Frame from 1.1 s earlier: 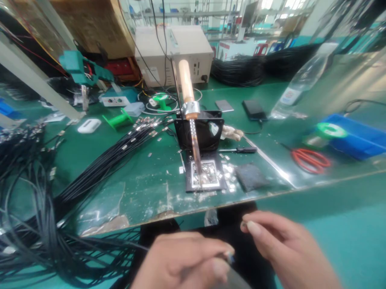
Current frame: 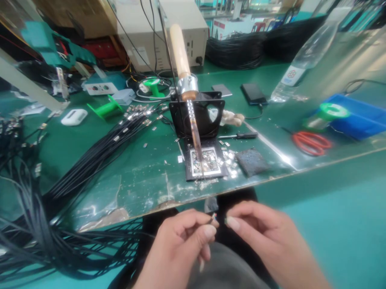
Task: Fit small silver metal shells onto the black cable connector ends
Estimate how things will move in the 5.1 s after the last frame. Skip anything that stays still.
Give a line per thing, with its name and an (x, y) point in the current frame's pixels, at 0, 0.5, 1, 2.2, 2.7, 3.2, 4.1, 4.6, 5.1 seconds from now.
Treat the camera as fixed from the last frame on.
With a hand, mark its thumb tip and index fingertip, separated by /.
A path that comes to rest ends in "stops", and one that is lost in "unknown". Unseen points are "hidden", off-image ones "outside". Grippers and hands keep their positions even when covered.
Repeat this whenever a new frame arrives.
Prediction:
small metal connector: (227, 221) (219, 220) (223, 232) (226, 238) (223, 238) stops
left hand: (216, 224)/(218, 238) (215, 221)/(213, 246) (211, 221)/(210, 241) (210, 221)/(210, 241) (211, 223)/(210, 244) (211, 225)/(209, 247) (211, 224)/(209, 245) stops
right hand: (227, 220)/(226, 226) (220, 220)/(216, 220) (226, 231)/(215, 220) (231, 234)/(217, 218) (227, 236)/(213, 225) (226, 235)/(211, 223) (228, 233)/(217, 226) stops

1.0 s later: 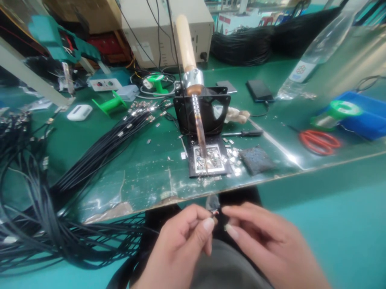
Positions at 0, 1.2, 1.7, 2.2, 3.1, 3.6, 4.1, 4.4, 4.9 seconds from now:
black cable with stripped end: (212, 215) (214, 218) (214, 218) (214, 219) (214, 219) (213, 217) (213, 217) (213, 218) (216, 223)
right hand: (229, 227)/(218, 216) (234, 230)/(221, 215) (230, 233)/(216, 221) (228, 232)/(214, 219) (231, 230)/(220, 222) (229, 231)/(217, 223) (230, 232)/(217, 223) (229, 231)/(216, 223) (231, 231)/(220, 230)

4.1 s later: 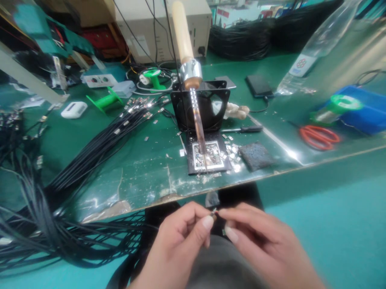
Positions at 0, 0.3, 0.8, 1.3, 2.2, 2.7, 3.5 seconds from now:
black cable with stripped end: (212, 214) (212, 214) (216, 219) (217, 222) (217, 229) (218, 230) (212, 218)
small metal connector: (225, 230) (224, 230) (227, 230) (231, 221) (224, 227) (222, 228) (231, 224)
left hand: (212, 215)/(209, 235) (212, 216)/(210, 236) (215, 221)/(215, 239) (215, 222)/(214, 241) (220, 229)/(216, 249) (221, 228)/(218, 249) (216, 222)/(213, 232)
right hand: (229, 229)/(217, 219) (229, 227)/(216, 220) (231, 227)/(220, 227) (235, 218)/(226, 219) (236, 226)/(219, 225) (238, 229)/(221, 234) (234, 219)/(233, 227)

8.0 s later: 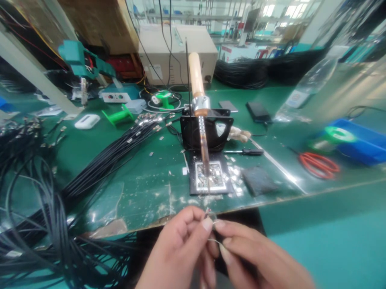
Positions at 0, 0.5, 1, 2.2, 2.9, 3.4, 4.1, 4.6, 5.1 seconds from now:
black cable with stripped end: (206, 216) (207, 217) (207, 212) (208, 201) (208, 199) (208, 197) (207, 194) stops
small metal connector: (215, 222) (225, 212) (219, 205) (215, 197) (213, 196) (213, 194) stops
thin solder wire piece: (215, 241) (227, 224) (220, 215) (217, 207) (216, 204) (216, 201) (215, 198) stops
left hand: (215, 214)/(214, 236) (211, 216)/(212, 219) (210, 209)/(209, 222) (214, 200)/(211, 209) (214, 198)/(210, 210) (215, 196)/(210, 207) (212, 193)/(211, 200) stops
right hand: (229, 249)/(221, 249) (239, 236)/(234, 233) (229, 228)/(225, 227) (227, 213)/(216, 217) (227, 211)/(214, 213) (225, 211)/(212, 211) (226, 205)/(213, 207) (225, 205)/(214, 206) (223, 206)/(214, 207)

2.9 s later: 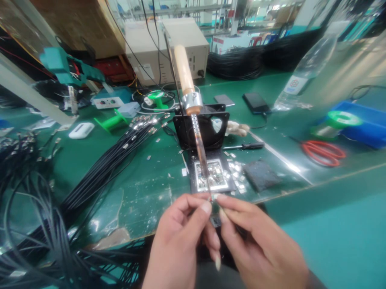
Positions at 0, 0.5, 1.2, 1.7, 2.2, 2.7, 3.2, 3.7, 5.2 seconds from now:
thin solder wire piece: (218, 206) (217, 202) (216, 200) (216, 198) (215, 199) (215, 198) (215, 201) stops
left hand: (215, 200)/(212, 212) (215, 197)/(212, 209) (212, 195)/(212, 202) (210, 195)/(211, 201) (211, 196)/(210, 202) (211, 195)/(211, 202) (210, 198)/(211, 207) (214, 198)/(212, 208) (211, 195)/(211, 204)
right hand: (229, 213)/(216, 215) (228, 212)/(214, 214) (228, 206)/(214, 209) (227, 206)/(215, 208) (225, 207)/(216, 209) (224, 206)/(214, 207) (221, 207)/(212, 207) (225, 210)/(213, 209) (225, 207)/(216, 208)

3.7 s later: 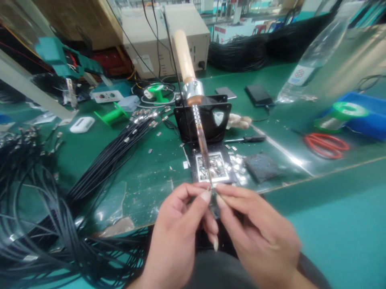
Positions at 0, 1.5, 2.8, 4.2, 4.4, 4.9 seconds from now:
black cable with stripped end: (209, 189) (209, 186) (211, 202) (218, 213) stops
small metal connector: (213, 188) (214, 187) (219, 198) (224, 208) stops
left hand: (214, 189)/(213, 198) (211, 185)/(211, 194) (213, 202)/(214, 205) (222, 213)/(221, 221) stops
right hand: (225, 199)/(214, 199) (226, 197)/(216, 197) (233, 198)/(229, 203) (231, 206)/(232, 217) (231, 206)/(233, 217) (232, 208)/(236, 219)

